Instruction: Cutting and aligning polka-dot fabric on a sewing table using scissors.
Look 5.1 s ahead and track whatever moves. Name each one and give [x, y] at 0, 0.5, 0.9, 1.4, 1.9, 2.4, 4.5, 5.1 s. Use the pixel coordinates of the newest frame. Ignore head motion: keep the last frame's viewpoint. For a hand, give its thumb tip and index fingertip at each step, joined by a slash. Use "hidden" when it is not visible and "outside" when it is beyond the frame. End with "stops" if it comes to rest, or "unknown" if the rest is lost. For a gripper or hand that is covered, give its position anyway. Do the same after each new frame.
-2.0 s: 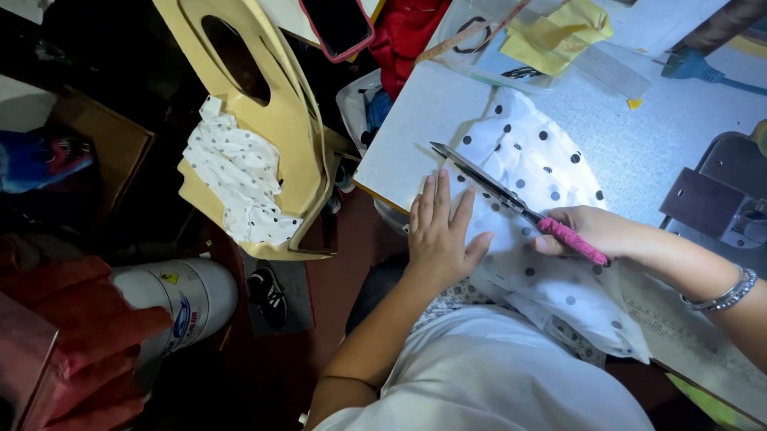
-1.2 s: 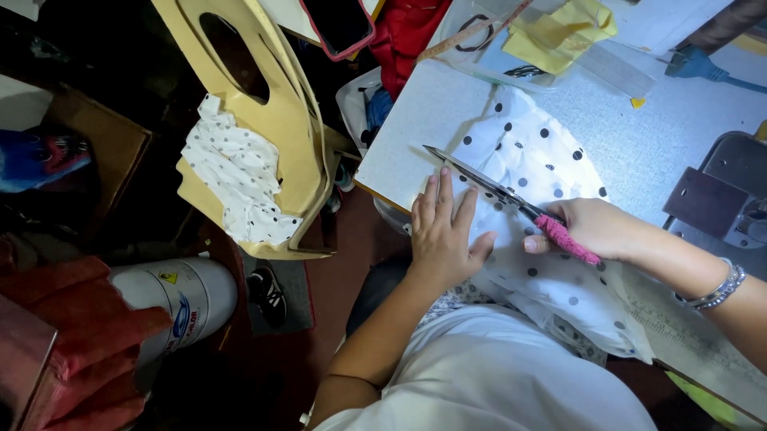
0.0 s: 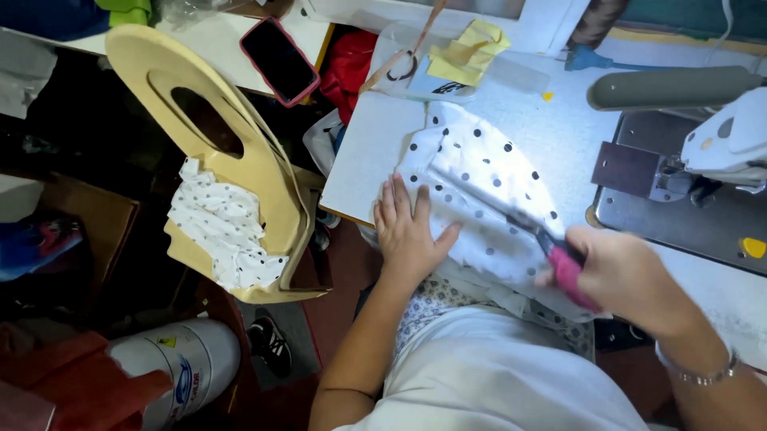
pink-handled scissors: [527, 225] [531, 230] [529, 215] [573, 232] [573, 232] [573, 232] [573, 232] [543, 221]
large polka-dot fabric: [485, 245] [474, 240] [473, 238] [433, 221] [433, 221] [433, 221] [513, 223] [496, 247]
polka-dot fabric scrap: [485, 158] [485, 158] [486, 142] [548, 186] [706, 369] outside hidden hidden
left hand: [459, 225]/[424, 185] [439, 189]/[421, 156] [456, 142]/[412, 118] [567, 229]/[566, 205] [581, 270]/[593, 229] [516, 227]/[515, 193] [510, 236]/[505, 194] [474, 246]/[462, 219]
right hand: [552, 256]/[581, 278] [542, 269]/[576, 273] [566, 261]/[572, 249] [602, 252]/[605, 191] outside outside outside [573, 269]/[565, 256]

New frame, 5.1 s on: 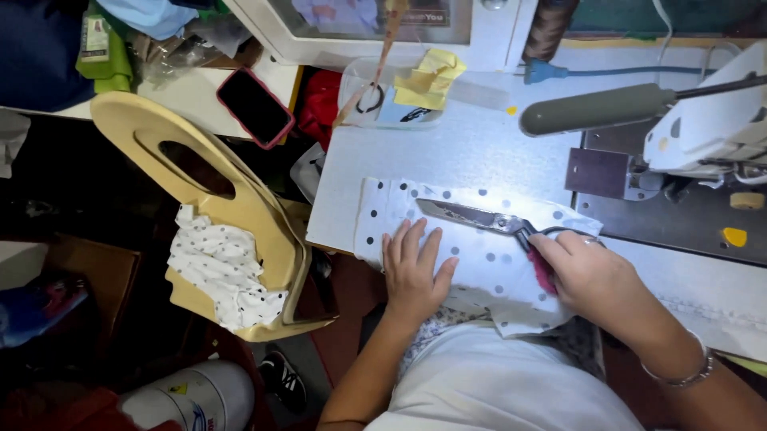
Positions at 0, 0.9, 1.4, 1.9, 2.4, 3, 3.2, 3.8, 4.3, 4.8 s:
pink-handled scissors: [515, 227] [451, 141] stops
large polka-dot fabric: [477, 257] [465, 251] [497, 242] [460, 246] stops
left hand: [453, 258]/[439, 233] [383, 223]/[353, 206] [394, 207]/[375, 189] [393, 207]/[378, 190] [395, 209]/[389, 201] [396, 211]/[394, 206] [396, 212]/[393, 208] [397, 207]/[390, 197] stops
right hand: [551, 270]/[542, 259] [482, 172]/[475, 165] [419, 226]/[418, 220] [505, 243]/[501, 238] [669, 227]/[666, 235] outside [665, 242]/[656, 240] [547, 186]/[550, 193] outside outside

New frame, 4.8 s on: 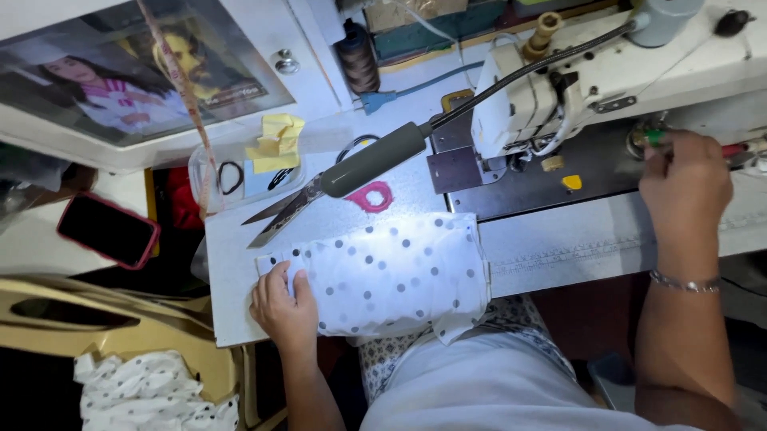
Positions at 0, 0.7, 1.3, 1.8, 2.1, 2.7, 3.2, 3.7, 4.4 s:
large polka-dot fabric: [383, 275] [386, 279] [387, 279] [387, 278] [379, 292] [379, 302] [442, 315] [394, 312] [429, 280]
left hand: [298, 272]/[289, 265] [299, 272]/[290, 263] [298, 274]/[291, 266] [294, 279]/[292, 272] [398, 346]/[404, 341] outside [150, 329]/[145, 331] [136, 310]/[129, 301] [310, 219]/[312, 216]
right hand: [659, 155]/[662, 142] [476, 233]/[480, 238] [575, 206]/[566, 200] [675, 158]/[672, 149] [470, 301]/[440, 264] [447, 317]/[451, 310] [631, 277]/[622, 257] [486, 271]/[480, 247] [620, 311]/[619, 301]

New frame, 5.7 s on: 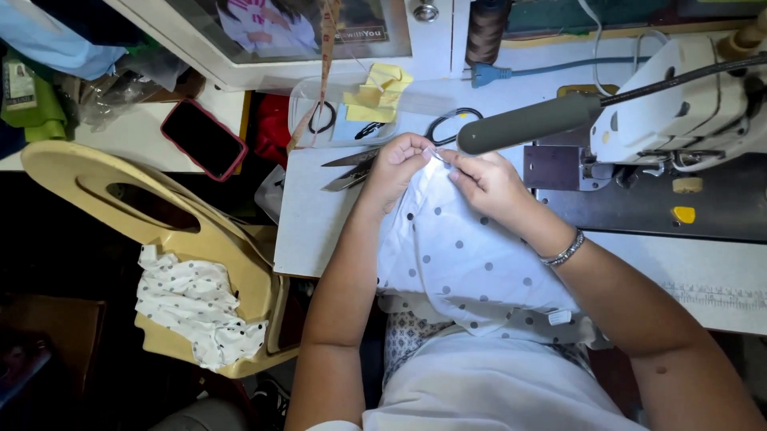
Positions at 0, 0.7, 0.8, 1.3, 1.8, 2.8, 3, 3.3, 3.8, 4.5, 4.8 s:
left hand: [432, 153]/[435, 147] [426, 159]/[430, 150] [425, 160]/[430, 149] [428, 162]/[430, 150] [425, 165]/[434, 161] [421, 169]/[430, 169] [423, 168]/[433, 172] stops
right hand: [454, 170]/[445, 155] [477, 173]/[459, 161] [491, 178]/[474, 180] [510, 215]/[504, 212] [537, 235]/[530, 225] [590, 263]/[581, 262] [584, 265]/[578, 264] [581, 262]/[584, 267] [589, 264]/[584, 259] [587, 271]/[582, 266] [583, 266]/[587, 256]

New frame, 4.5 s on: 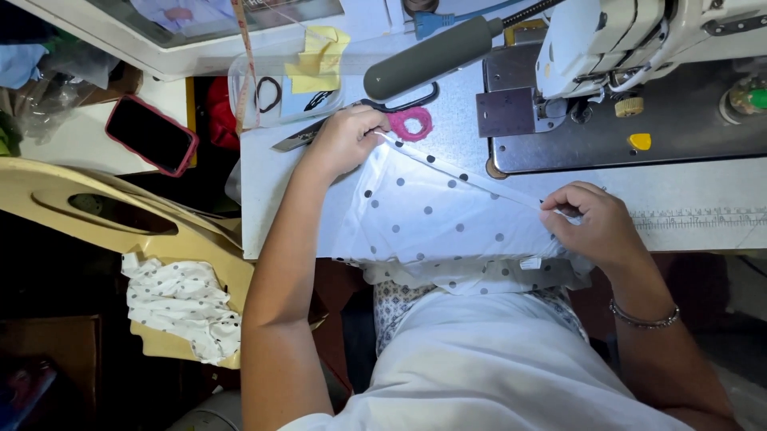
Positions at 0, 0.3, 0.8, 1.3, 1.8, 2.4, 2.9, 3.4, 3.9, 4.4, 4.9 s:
large polka-dot fabric: [441, 215] [442, 215] [449, 222] [448, 225] [449, 222] [460, 226] [474, 226] [467, 226] [460, 227] [463, 225] [469, 225]
left hand: [380, 135]/[387, 132] [380, 138]/[388, 135] [367, 143]/[379, 150] [372, 143]/[376, 159] [366, 160]/[381, 158] [415, 192]/[399, 152] [414, 195]/[398, 157] [413, 198]/[400, 160] [412, 197]/[399, 162] [417, 194]/[400, 157] [428, 204]/[416, 163]
right hand: [550, 216]/[546, 212] [547, 212]/[551, 201] [553, 207]/[553, 215] [556, 206]/[545, 211] [562, 210]/[544, 210] [598, 229]/[546, 214] [601, 221]/[578, 177] [571, 224]/[558, 208] [563, 212]/[560, 216] [573, 214]/[559, 214] [573, 223]/[559, 220]

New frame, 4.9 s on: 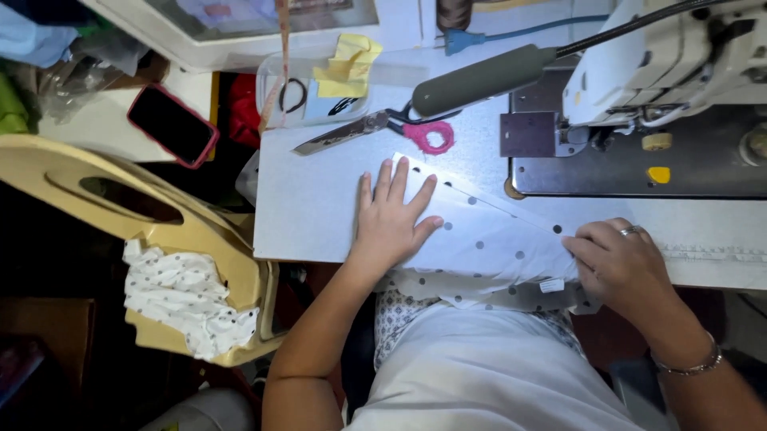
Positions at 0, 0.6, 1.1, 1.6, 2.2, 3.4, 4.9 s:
large polka-dot fabric: [479, 242] [493, 250] [492, 243] [488, 246] [494, 242] [432, 228] [429, 227]
left hand: [441, 218]/[432, 177] [452, 222]/[447, 178] [455, 220]/[449, 177] [454, 222]/[449, 179] [456, 220]/[450, 177] [398, 163]/[404, 149] [401, 164]/[398, 141]
right hand: [582, 249]/[568, 245] [743, 177]/[734, 170] [764, 139]/[766, 138] unknown

